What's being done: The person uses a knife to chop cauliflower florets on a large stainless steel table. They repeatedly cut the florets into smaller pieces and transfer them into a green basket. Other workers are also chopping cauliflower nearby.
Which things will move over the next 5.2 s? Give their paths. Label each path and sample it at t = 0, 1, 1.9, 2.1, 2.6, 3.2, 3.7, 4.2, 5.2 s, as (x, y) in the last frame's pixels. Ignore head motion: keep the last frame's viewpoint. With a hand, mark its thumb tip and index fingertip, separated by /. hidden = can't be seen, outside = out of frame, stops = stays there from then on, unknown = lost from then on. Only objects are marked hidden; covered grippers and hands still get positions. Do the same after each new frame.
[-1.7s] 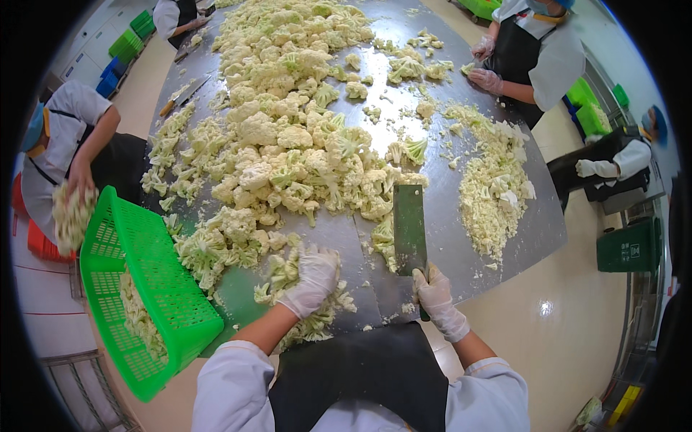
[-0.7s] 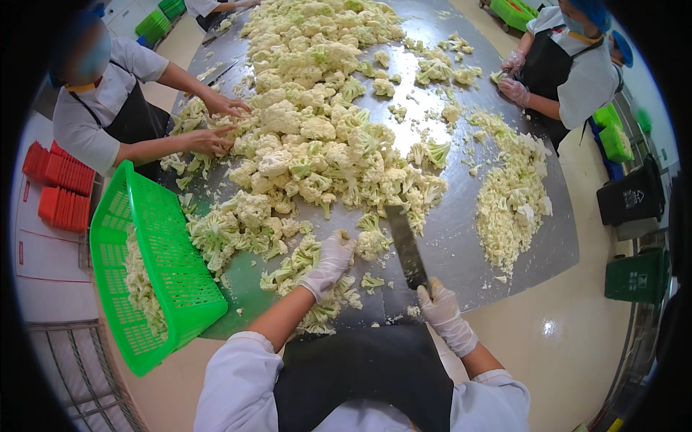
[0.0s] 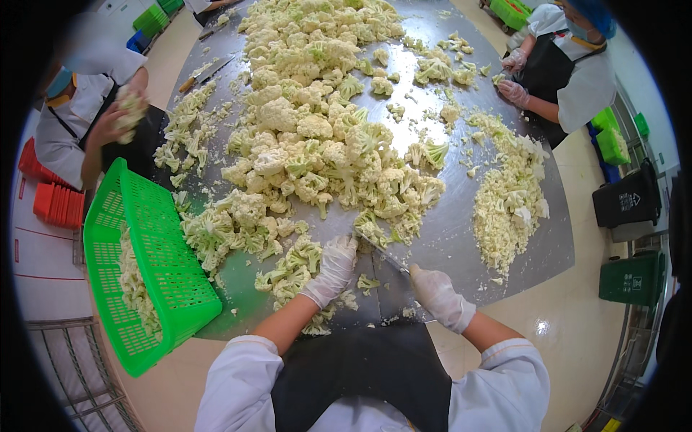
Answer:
cleaver with green handle: (389, 258) (351, 242) (373, 268) (378, 257) (382, 245) (377, 245) (366, 237) (366, 247) (404, 255)
pale green cauliflower floret: (360, 240) (344, 256) (338, 241) hidden hidden hidden hidden hidden hidden
small cauliflower floret: hidden hidden hidden hidden (340, 214) (344, 222) (347, 227) (343, 248) hidden
left hand: (354, 254)/(355, 240) (341, 265)/(339, 259) (345, 245)/(342, 230) (327, 248)/(328, 239) (345, 219)/(343, 210) (338, 225)/(341, 218) (343, 229)/(345, 224) (334, 249)/(335, 251) (354, 232)/(361, 213)
right hand: (415, 280)/(417, 276) (371, 264)/(378, 261) (393, 291)/(398, 293) (394, 286)/(395, 290) (398, 272)/(405, 272) (397, 272)/(403, 269) (385, 263)/(392, 262) (385, 270)/(391, 269) (422, 281)/(428, 281)

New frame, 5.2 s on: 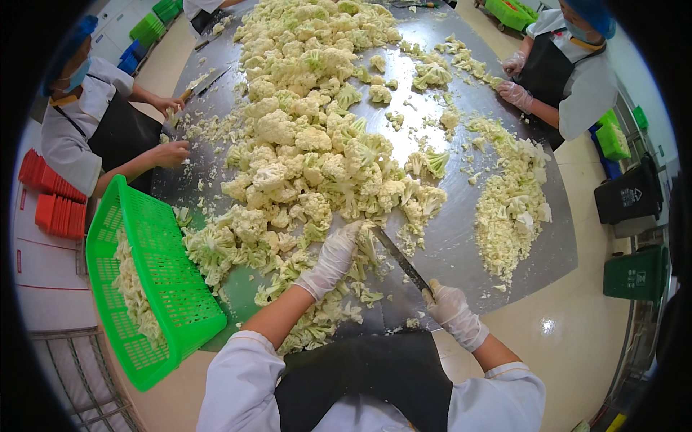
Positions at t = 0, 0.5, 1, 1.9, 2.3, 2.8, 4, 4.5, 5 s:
cleaver with green handle: (407, 266) (381, 249) (385, 267) (367, 249) (428, 255) (406, 262) stops
cauliflower floret with stalk: (365, 234) (362, 245) (353, 247) (350, 254) (340, 261) hidden hidden hidden hidden
large bunch of chopped cauliflower: (318, 302) (318, 302) (318, 302) (318, 302) (314, 306) (310, 293) (146, 304) stops
handful of cut cauliflower florets: hidden hidden hidden hidden hidden hidden (249, 295) (288, 270) (275, 268)
left hand: (356, 244)/(362, 225) (354, 245)/(358, 234) (353, 252)/(343, 235) (353, 254)/(346, 241) (327, 269)/(315, 255) (325, 329)/(276, 300) (136, 334)/(112, 326) (284, 312)/(239, 295) (281, 264)/(265, 251)
right hand: (425, 290)/(432, 290) (394, 274)/(400, 270) (406, 291)/(412, 287) (392, 273)/(395, 270) (444, 283)/(451, 266) (369, 297)/(330, 256) (221, 293)/(181, 236) (321, 271)/(296, 263) (287, 288)/(276, 258)

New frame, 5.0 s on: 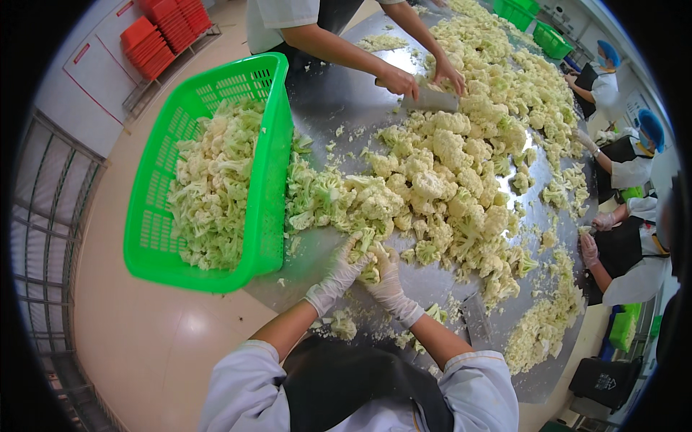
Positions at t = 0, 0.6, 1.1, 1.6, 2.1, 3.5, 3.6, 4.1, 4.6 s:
cleaver with green handle: (476, 323) (476, 323) (476, 323) (476, 323) (476, 323) (474, 312) (461, 304) (416, 317) (406, 295)
handful of cut cauliflower florets: (365, 254) (232, 207) hidden hidden hidden hidden hidden hidden hidden
handful of small cauliflower bits: (384, 327) (384, 327) (388, 304) (250, 227) hidden hidden hidden hidden hidden
large cauliflower chunk: (375, 203) (375, 203) (375, 203) (375, 203) (375, 203) (346, 191) (376, 242) (390, 288) (387, 296)
left hand: (375, 256)/(362, 232) (203, 196)/(164, 170) (369, 317)/(367, 278) (263, 237)/(232, 190) (312, 294)/(302, 272) (352, 215)/(346, 187) (364, 259)/(370, 229) (387, 297)/(384, 289) (386, 299)/(385, 286)
right hand: (357, 276)/(370, 247) (283, 256)/(281, 176) (394, 329)/(403, 292) (274, 264)/(260, 203) (438, 307)/(451, 285) (467, 339)/(472, 328) (458, 333)/(460, 325) (427, 346)/(430, 343) (418, 321)/(422, 320)

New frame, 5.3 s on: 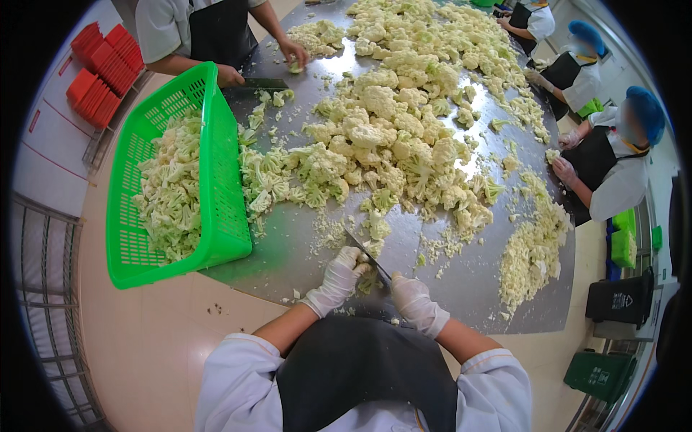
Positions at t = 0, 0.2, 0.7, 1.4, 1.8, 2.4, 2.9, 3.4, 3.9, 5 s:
cleaver with green handle: (373, 262) (381, 253) (391, 280) (388, 278) (422, 280) (413, 241) (402, 239) (397, 244) (377, 234) (419, 232)
large cauliflower chunk: (365, 267) (366, 269) (371, 277) (371, 278) (371, 283) hidden hidden hidden hidden hidden
cut cauliflower floret: (377, 227) (377, 227) (377, 227) (377, 227) (377, 227) (376, 227) (375, 225) (373, 239) (364, 238) hidden
left hand: (366, 265)/(361, 257) (366, 266)/(362, 258) (375, 269)/(377, 268) (376, 277)/(374, 275) (372, 246)/(357, 236) (377, 232)/(365, 224) (373, 229)/(369, 227) (368, 248)/(366, 245) (359, 243)/(358, 242) (388, 219)/(385, 206)
right hand: (397, 287)/(399, 284) (398, 282)/(403, 280) (409, 311)/(416, 311) (405, 309)/(409, 305) (424, 307)/(429, 307) (424, 271)/(428, 270) (425, 271)/(427, 267) (412, 277)/(419, 274) (393, 263)/(396, 261) (431, 267)/(436, 266)

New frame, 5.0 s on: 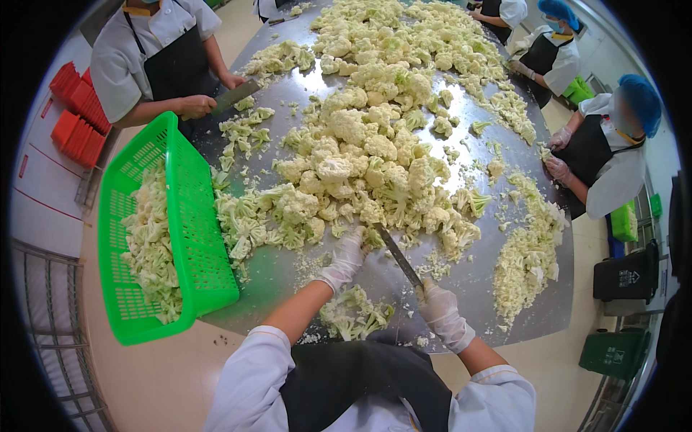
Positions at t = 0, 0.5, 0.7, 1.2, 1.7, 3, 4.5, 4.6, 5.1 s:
cleaver with green handle: (402, 261) (402, 262) (399, 270) (387, 255) (389, 278) (401, 268) (405, 285) (401, 294) (421, 267)
small cauliflower floret: (371, 237) (376, 240) (372, 246) (370, 248) (364, 262) hidden hidden hidden hidden
left hand: (372, 246)/(368, 233) (371, 246)/(373, 228) (374, 253)/(372, 239) (366, 251)/(366, 245) (371, 263)/(366, 260) (365, 259)/(360, 248) (384, 268)/(381, 260) (381, 261)/(376, 254) (402, 208)/(385, 189)
right hand: (420, 291)/(425, 289) (417, 293)/(422, 290) (417, 301)/(421, 297) (408, 286)/(408, 280) (407, 308)/(412, 307) (420, 295)/(424, 293) (420, 307)/(426, 306) (417, 312)/(423, 310) (428, 290)/(432, 290)

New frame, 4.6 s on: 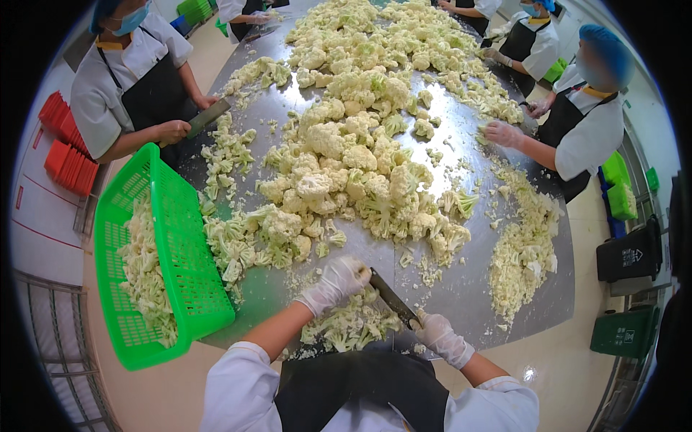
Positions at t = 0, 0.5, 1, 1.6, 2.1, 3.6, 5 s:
cleaver with green handle: (396, 302) (413, 273) (400, 279) (382, 274) (390, 266) (407, 266) (389, 263)
round cauliflower floret: hidden (371, 201) (361, 262) (364, 263) (364, 265) (384, 262) (356, 259)
left hand: (371, 271)/(366, 265) (389, 216)/(370, 199) (355, 269)/(351, 249) (356, 273)/(354, 261) (364, 270)/(357, 263) (380, 260)/(380, 255) (357, 273)/(354, 254)
right hand: (413, 319)/(419, 316) (423, 296)/(427, 295) (415, 304)/(419, 303) (410, 302)/(409, 297) (410, 296)/(415, 294) (421, 291)/(426, 289) (406, 288)/(414, 285)

